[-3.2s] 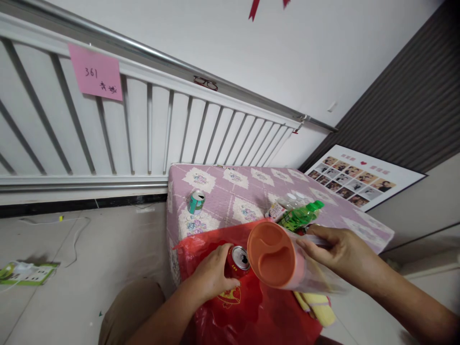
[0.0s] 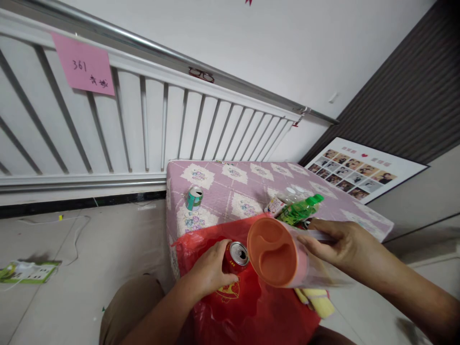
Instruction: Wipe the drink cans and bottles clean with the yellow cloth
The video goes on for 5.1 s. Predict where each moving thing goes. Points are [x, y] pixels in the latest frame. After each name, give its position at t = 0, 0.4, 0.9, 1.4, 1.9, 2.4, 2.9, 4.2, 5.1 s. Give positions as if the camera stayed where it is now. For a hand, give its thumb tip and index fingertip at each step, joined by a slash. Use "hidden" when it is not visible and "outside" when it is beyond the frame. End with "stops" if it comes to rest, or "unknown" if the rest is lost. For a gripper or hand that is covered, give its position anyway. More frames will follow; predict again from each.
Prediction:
right hand: [296, 235]/[320, 248] [296, 235]/[319, 247] [296, 235]/[318, 247] [295, 235]/[317, 247] [295, 235]/[317, 247] [295, 235]/[315, 247] [293, 235]/[318, 247] [291, 235]/[314, 247] [290, 234]/[311, 246]

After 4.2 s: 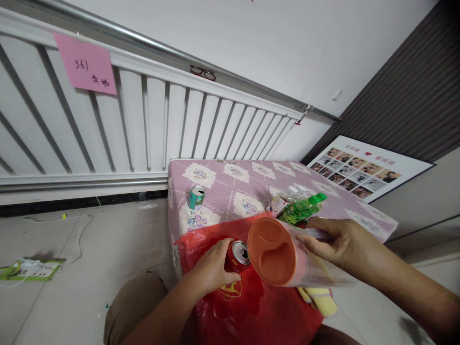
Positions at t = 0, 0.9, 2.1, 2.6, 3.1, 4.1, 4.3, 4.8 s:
clear pitcher with orange lid: [297, 258] [296, 258] [293, 259] [298, 241] [261, 203] [248, 203] stops
yellow cloth: [319, 300] [319, 300] [319, 300] [319, 300] [319, 300] [319, 300] [328, 283] [319, 280]
right hand: [293, 234]/[317, 246] [292, 233]/[313, 245] [298, 235]/[313, 246] [325, 209]/[323, 227] [293, 194]/[288, 209] [298, 223]/[295, 221] [304, 252]/[302, 244] [288, 269]/[286, 252]

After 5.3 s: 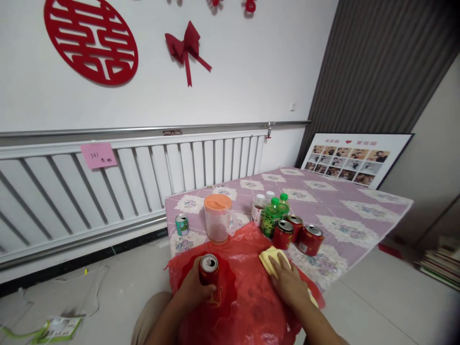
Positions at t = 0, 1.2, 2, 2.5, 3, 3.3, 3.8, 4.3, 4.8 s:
open red drink can: [208, 270] [208, 275] [203, 275] [203, 274] [202, 275] stops
yellow cloth: [280, 270] [232, 271] [231, 285] [234, 301] [230, 302] [228, 300] [225, 297] [224, 297] [225, 303]
left hand: [211, 289]/[210, 259] [211, 283]/[202, 263] [201, 287]/[203, 261] [201, 287]/[202, 261] [207, 285]/[201, 260] [206, 284]/[199, 259] [207, 286]/[203, 263] [205, 288]/[203, 264] [202, 292]/[203, 263]
right hand: [275, 273]/[269, 257] [238, 286]/[226, 256] [230, 294]/[215, 275] [232, 284]/[232, 260] [228, 291]/[234, 261] [227, 286]/[227, 263] [221, 284]/[217, 259] stops

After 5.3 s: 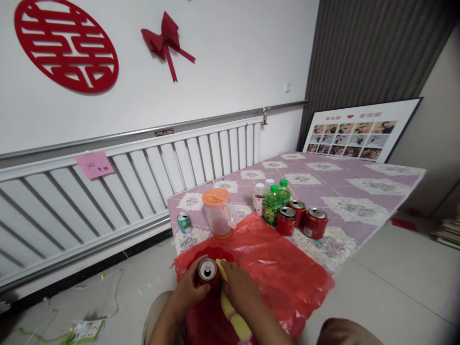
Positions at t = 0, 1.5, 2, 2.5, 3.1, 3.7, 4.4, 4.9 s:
yellow cloth: [229, 300] [223, 294] [225, 298] [226, 302] [231, 301] [223, 298] [221, 290] [224, 299]
left hand: [210, 286]/[209, 256] [206, 281]/[204, 258] [205, 282]/[203, 257] [203, 282]/[202, 257] [207, 276]/[200, 254] [204, 277]/[201, 256] stops
right hand: [230, 281]/[220, 263] [223, 274]/[215, 254] [225, 278]/[217, 256] [226, 280]/[217, 265] [224, 279]/[223, 260] [226, 291]/[219, 261] [223, 281]/[214, 254] [226, 289]/[215, 262]

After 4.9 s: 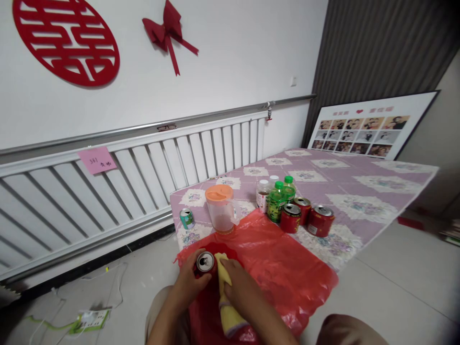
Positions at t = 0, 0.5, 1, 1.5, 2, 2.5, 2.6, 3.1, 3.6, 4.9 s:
yellow cloth: [227, 294] [227, 294] [226, 292] [225, 284] [229, 286] [228, 290] [228, 292] [226, 300] [230, 285] [230, 287]
left hand: [206, 275]/[206, 249] [205, 277]/[208, 249] [207, 271]/[204, 247] [209, 272]/[205, 247] [208, 276]/[210, 249] [207, 277]/[210, 250] [207, 277]/[210, 250] [210, 271]/[208, 250] [206, 277]/[213, 249] [209, 279]/[217, 250]
right hand: [230, 284]/[218, 257] [229, 283]/[219, 258] [229, 281]/[221, 258] [227, 273]/[217, 248] [229, 274]/[217, 249] [228, 274]/[215, 256] [229, 278]/[218, 258] [228, 291]/[220, 262] [227, 268]/[215, 255] [228, 268]/[215, 252]

